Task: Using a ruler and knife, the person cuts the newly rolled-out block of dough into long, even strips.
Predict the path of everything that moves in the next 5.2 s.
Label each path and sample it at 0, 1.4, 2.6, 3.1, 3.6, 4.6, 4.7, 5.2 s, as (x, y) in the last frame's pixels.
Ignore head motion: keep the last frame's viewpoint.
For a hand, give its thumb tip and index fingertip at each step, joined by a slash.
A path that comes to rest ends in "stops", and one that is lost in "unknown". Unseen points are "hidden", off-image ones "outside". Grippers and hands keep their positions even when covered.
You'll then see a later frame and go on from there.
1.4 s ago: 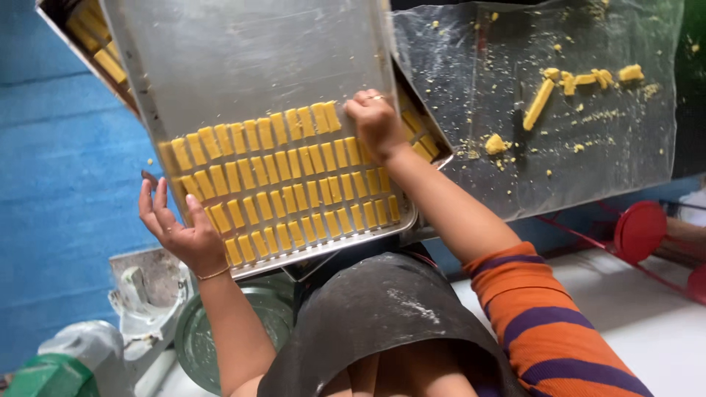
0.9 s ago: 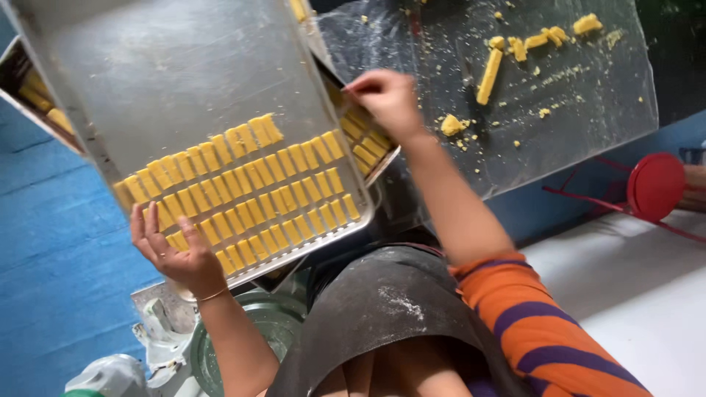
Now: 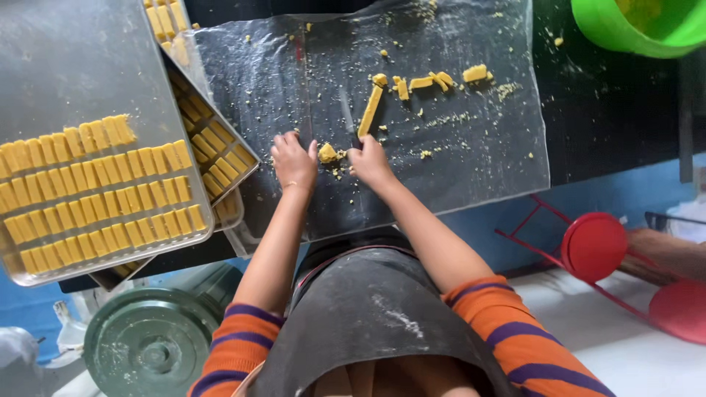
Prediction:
black-handled knife: (350, 124) (497, 126) (366, 102) (298, 104) (400, 102) (412, 127) stops
clear plastic ruler: (302, 90) (302, 90) (302, 90) (301, 115) (395, 122) (431, 126) stops
long yellow dough strip: (371, 110) (371, 95) (367, 157) stops
left hand: (315, 146)/(296, 140) (369, 110)/(361, 97) (362, 155)/(361, 148) (365, 161)/(356, 157) (364, 171)/(356, 165) (382, 178)/(380, 177) stops
right hand: (354, 152)/(360, 142) (492, 140)/(492, 143) (365, 106)/(355, 102) (315, 100)/(308, 95) (412, 114)/(405, 119) (419, 130)/(425, 129) stops

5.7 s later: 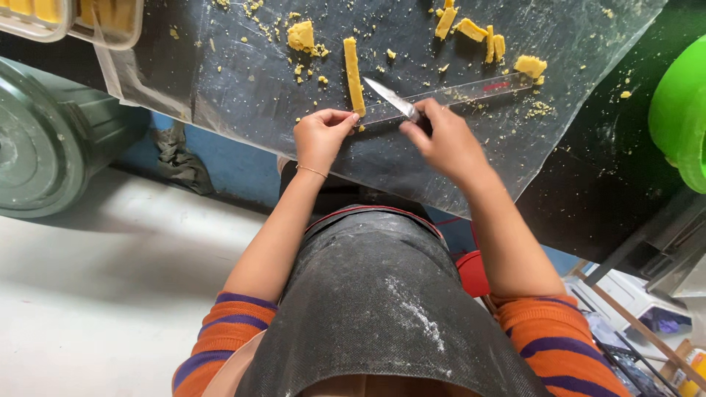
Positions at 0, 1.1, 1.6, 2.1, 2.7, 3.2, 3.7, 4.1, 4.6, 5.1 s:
black-handled knife: (403, 107) (394, 112) (387, 112) (385, 111) (431, 107) (468, 94) (378, 118) (365, 100) stops
clear plastic ruler: (446, 100) (442, 105) (439, 106) (438, 107) (428, 126) (472, 76) (480, 73) stops
left hand: (354, 119)/(352, 114) (357, 119)/(354, 116) (355, 119)/(354, 116) (355, 119)/(353, 116) (362, 131)/(361, 126) (358, 98)/(341, 76) (341, 93)/(352, 63) (345, 97)/(354, 64) (348, 99)/(356, 64) (352, 104)/(355, 65)
right hand: (408, 125)/(416, 109) (423, 117)/(420, 121) (420, 116)/(415, 119) (416, 120)/(410, 115) (444, 124)/(445, 109) (459, 109)/(479, 103) (378, 151)/(388, 139) (363, 133)/(374, 113) stops

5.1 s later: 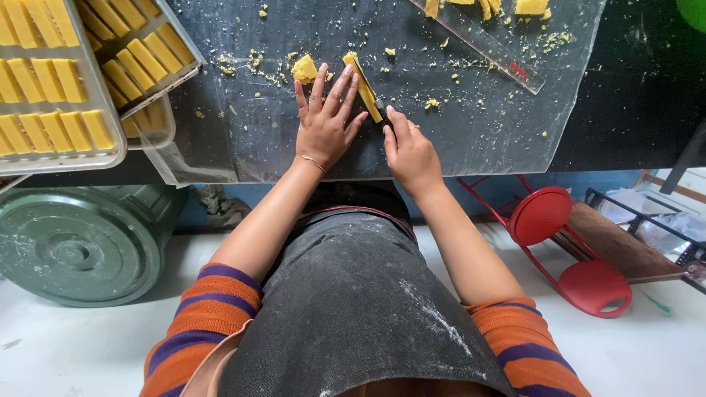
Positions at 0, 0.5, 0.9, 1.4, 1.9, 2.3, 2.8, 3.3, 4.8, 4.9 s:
black-handled knife: (378, 105) (380, 113) (382, 116) (383, 117) (389, 124) (388, 127) (414, 112) (527, 53) (498, 82) (498, 82)
left hand: (368, 112)/(359, 77) (365, 112)/(364, 82) (367, 112)/(368, 88) (368, 114)/(372, 100) (369, 115)/(374, 102) (369, 115)/(375, 103) (369, 114)/(377, 103) (333, 121)/(332, 102) (355, 148)/(350, 149) (343, 149)/(337, 150)
right hand: (387, 132)/(388, 110) (392, 142)/(393, 121) (393, 145)/(395, 124) (393, 145)/(393, 124) (400, 153)/(402, 134) (399, 155)/(400, 136) (417, 143)/(420, 127) (513, 78)/(531, 66) (598, 153)/(588, 148) (630, 189)/(634, 179)

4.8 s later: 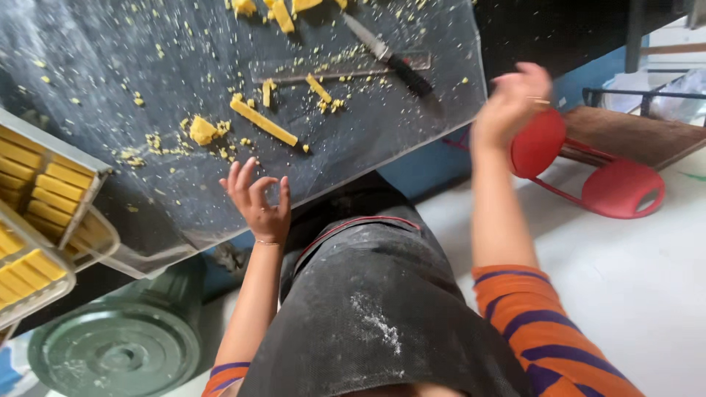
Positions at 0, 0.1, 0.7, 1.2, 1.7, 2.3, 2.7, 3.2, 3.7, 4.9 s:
black-handled knife: (388, 56) (388, 56) (388, 56) (388, 56) (388, 56) (388, 56) (377, 55) (345, 61) (344, 147) (319, 116)
clear plastic ruler: (340, 67) (340, 67) (340, 67) (340, 67) (340, 67) (340, 67) (340, 67) (307, 94) (294, 187) (245, 178)
left hand: (281, 180)/(276, 184) (271, 186)/(267, 188) (263, 176)/(248, 176) unknown
right hand: (511, 82)/(501, 80) (577, 95)/(577, 83) (658, 57)/(665, 51) (666, 44)/(655, 51) (680, 51)/(689, 54) (409, 93)/(410, 86) (393, 78)/(393, 61) (351, 91)/(354, 61) (343, 175)/(342, 169) (304, 132)/(310, 134)

